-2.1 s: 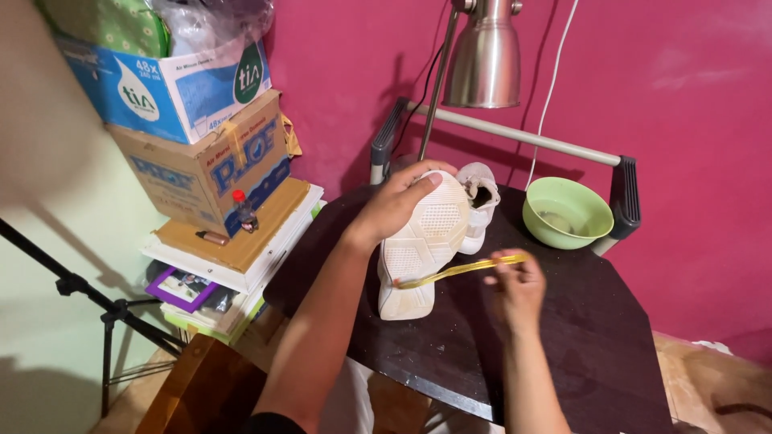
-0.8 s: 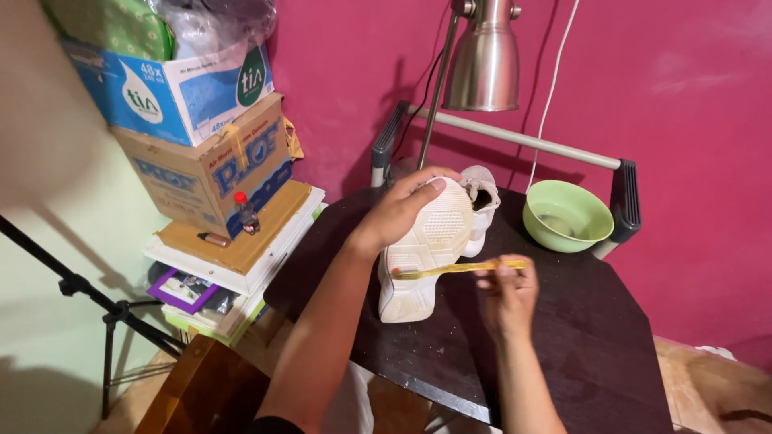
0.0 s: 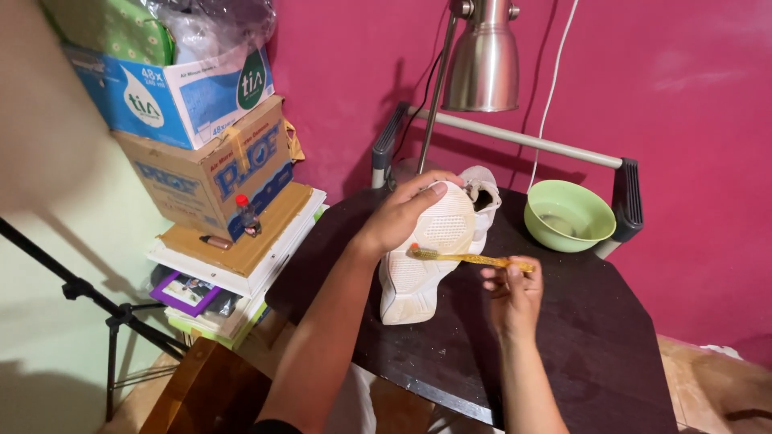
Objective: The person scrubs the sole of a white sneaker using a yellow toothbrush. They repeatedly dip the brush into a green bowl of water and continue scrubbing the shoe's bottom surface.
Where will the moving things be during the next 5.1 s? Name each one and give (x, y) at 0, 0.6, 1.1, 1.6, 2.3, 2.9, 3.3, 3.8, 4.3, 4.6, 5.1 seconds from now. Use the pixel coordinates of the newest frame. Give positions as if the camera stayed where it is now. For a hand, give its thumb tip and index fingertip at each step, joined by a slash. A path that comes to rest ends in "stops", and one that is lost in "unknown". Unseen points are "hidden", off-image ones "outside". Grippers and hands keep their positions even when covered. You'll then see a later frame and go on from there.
yellow toothbrush: (472, 258) (475, 256) (470, 259) (485, 250) (481, 258) (472, 260) (483, 252) (485, 251) (482, 249) (473, 246) (479, 251)
left hand: (445, 183)/(463, 175) (459, 194)/(472, 184) (460, 203)/(469, 185) (454, 197)/(465, 184) (451, 200)/(462, 184) (452, 197)/(466, 188) (476, 220)/(482, 195) (474, 230)/(475, 194) (470, 227)/(474, 193) (457, 222)/(463, 191) (453, 226)/(460, 199)
right hand: (515, 265)/(516, 260) (513, 268)/(512, 261) (509, 268)/(508, 264) (526, 265)/(523, 264) (522, 264)/(521, 262) (508, 265)/(508, 265) (514, 266)/(509, 269) (521, 267)/(516, 272) (514, 268)/(506, 275) (504, 271)/(496, 279) (515, 274)/(507, 273)

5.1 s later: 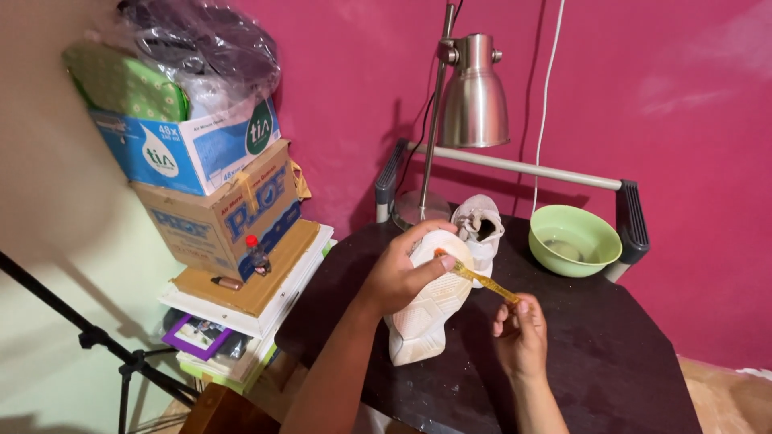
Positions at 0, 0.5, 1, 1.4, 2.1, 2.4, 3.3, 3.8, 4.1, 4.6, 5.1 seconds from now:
yellow toothbrush: (484, 281) (487, 280) (476, 301) (474, 317) (492, 308) (477, 317) (501, 312) (511, 307) (488, 311) (474, 313) (475, 313)
left hand: (452, 260)/(457, 233) (446, 258)/(452, 234) (438, 257)/(446, 234) (444, 253)/(451, 232) (445, 252)/(453, 230) (468, 272)/(477, 244) (463, 277)/(471, 248) (453, 266)/(459, 240) (458, 260)/(463, 235) (469, 260)/(472, 233) (471, 261)/(472, 236)
right hand: (521, 303)/(514, 302) (529, 300)/(523, 297) (522, 300)/(515, 300) (517, 302)/(510, 299) (540, 302)/(534, 297) (522, 304)/(516, 301) (547, 302)/(542, 297) (562, 304)/(557, 298) (536, 305)/(531, 299) (516, 302)/(511, 294) (517, 298)/(513, 293)

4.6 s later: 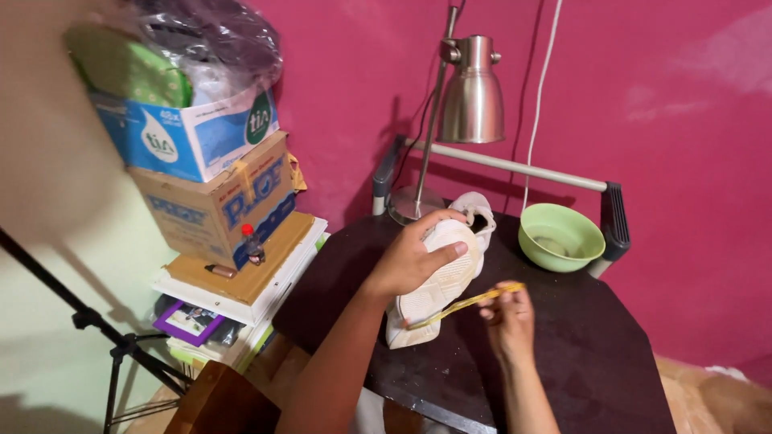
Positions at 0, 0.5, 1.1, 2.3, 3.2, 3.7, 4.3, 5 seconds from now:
white sneaker: (432, 283) (429, 285) (417, 278) (423, 275) (416, 270) (412, 268) (416, 262) (404, 255)
left hand: (464, 247)/(467, 223) (465, 248)/(467, 225) (445, 233)/(445, 213) (455, 229)/(452, 200) (444, 221)/(440, 194) (439, 218)/(434, 192) (446, 219)/(444, 195) (420, 211)/(425, 196)

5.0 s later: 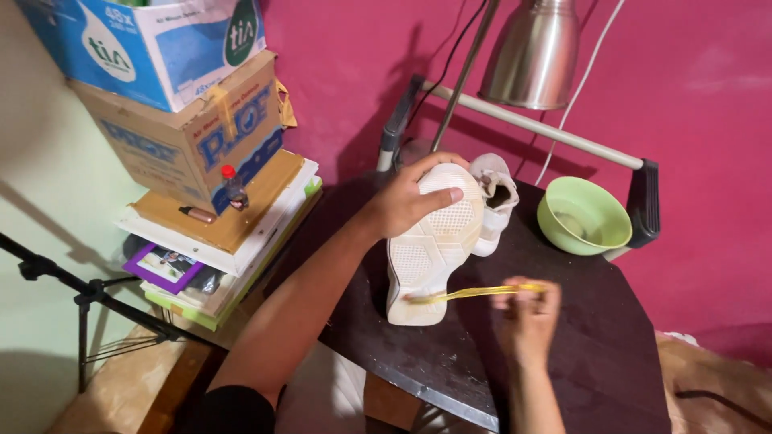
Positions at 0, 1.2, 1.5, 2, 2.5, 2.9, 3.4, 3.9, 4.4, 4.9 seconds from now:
white sneaker: (432, 242) (380, 240) stops
yellow toothbrush: (475, 292) (489, 293) (483, 292) (502, 289) (471, 298) (472, 298) (454, 307) (480, 302) (466, 302) (459, 297)
left hand: (460, 193)/(467, 171) (376, 186)/(378, 162) (378, 188)/(380, 163) (388, 191)/(386, 159) (387, 190)/(384, 158) (384, 190)/(383, 158) (384, 189)/(382, 157) stops
right hand: (522, 292)/(528, 289) (531, 285)/(537, 279) (523, 284)/(528, 281) (546, 285)/(551, 279) (515, 284)/(520, 277) (516, 286)/(523, 278) (488, 291)/(496, 281) (517, 290)/(525, 279) (506, 292)/(516, 284) (502, 289)/(511, 284)

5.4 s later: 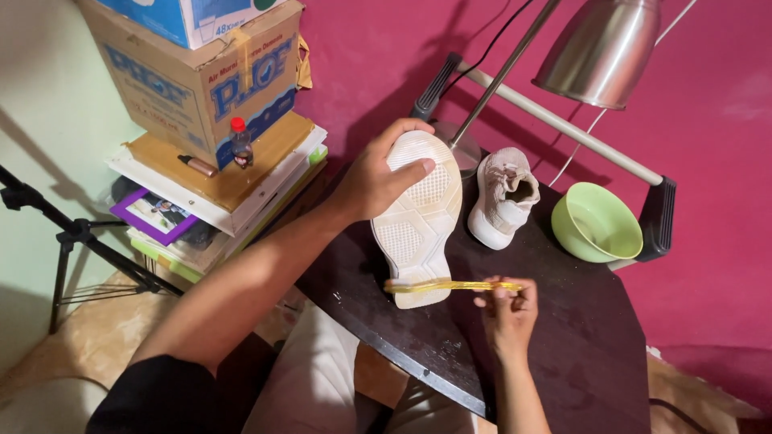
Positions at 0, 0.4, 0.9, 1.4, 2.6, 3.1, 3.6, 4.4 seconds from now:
white sneaker: (416, 218) (416, 219) (418, 221) (423, 224) (428, 234) stops
yellow toothbrush: (454, 285) (482, 275) (479, 279) (487, 274) (513, 271) (481, 278) stops
left hand: (429, 164)/(430, 136) (427, 167)/(428, 137) (430, 164)/(433, 129) (440, 176)/(444, 139) (427, 256)/(457, 165) (437, 232)/(457, 165) (430, 233)/(458, 167) (421, 226)/(458, 167)
right hand: (500, 288)/(504, 285) (529, 283)/(534, 282) (523, 281)/(528, 276) (529, 283)/(531, 278) (548, 286)/(549, 288) (526, 289)/(529, 288) stops

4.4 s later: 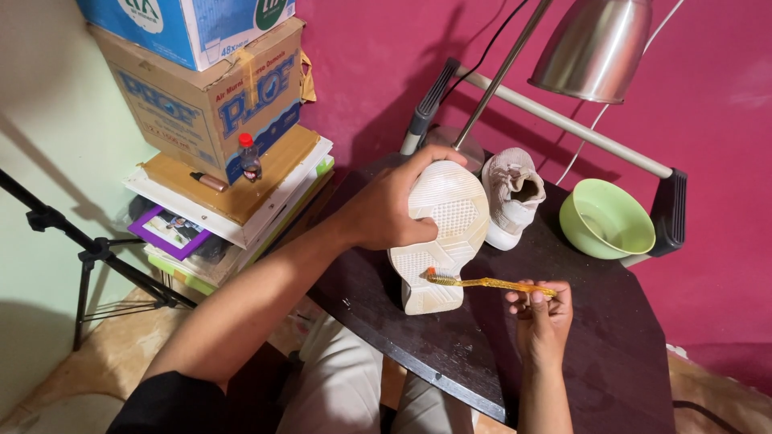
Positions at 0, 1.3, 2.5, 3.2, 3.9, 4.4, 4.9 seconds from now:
white sneaker: (437, 236) (435, 233) (443, 225) stops
yellow toothbrush: (490, 282) (475, 284) (484, 271) (467, 269) (486, 262) (468, 268) (473, 271)
left hand: (426, 228)/(460, 169) (428, 214)/(450, 157) (439, 221)/(448, 150) (444, 220)/(445, 148) (452, 214)/(454, 143) (445, 215)/(454, 149) (445, 216)/(455, 151)
right hand: (536, 291)/(541, 289) (520, 293)/(526, 290) (527, 259)/(524, 251) (516, 264)/(514, 257) (532, 261)/(531, 256) (513, 271)/(518, 271) (517, 275)/(525, 272)

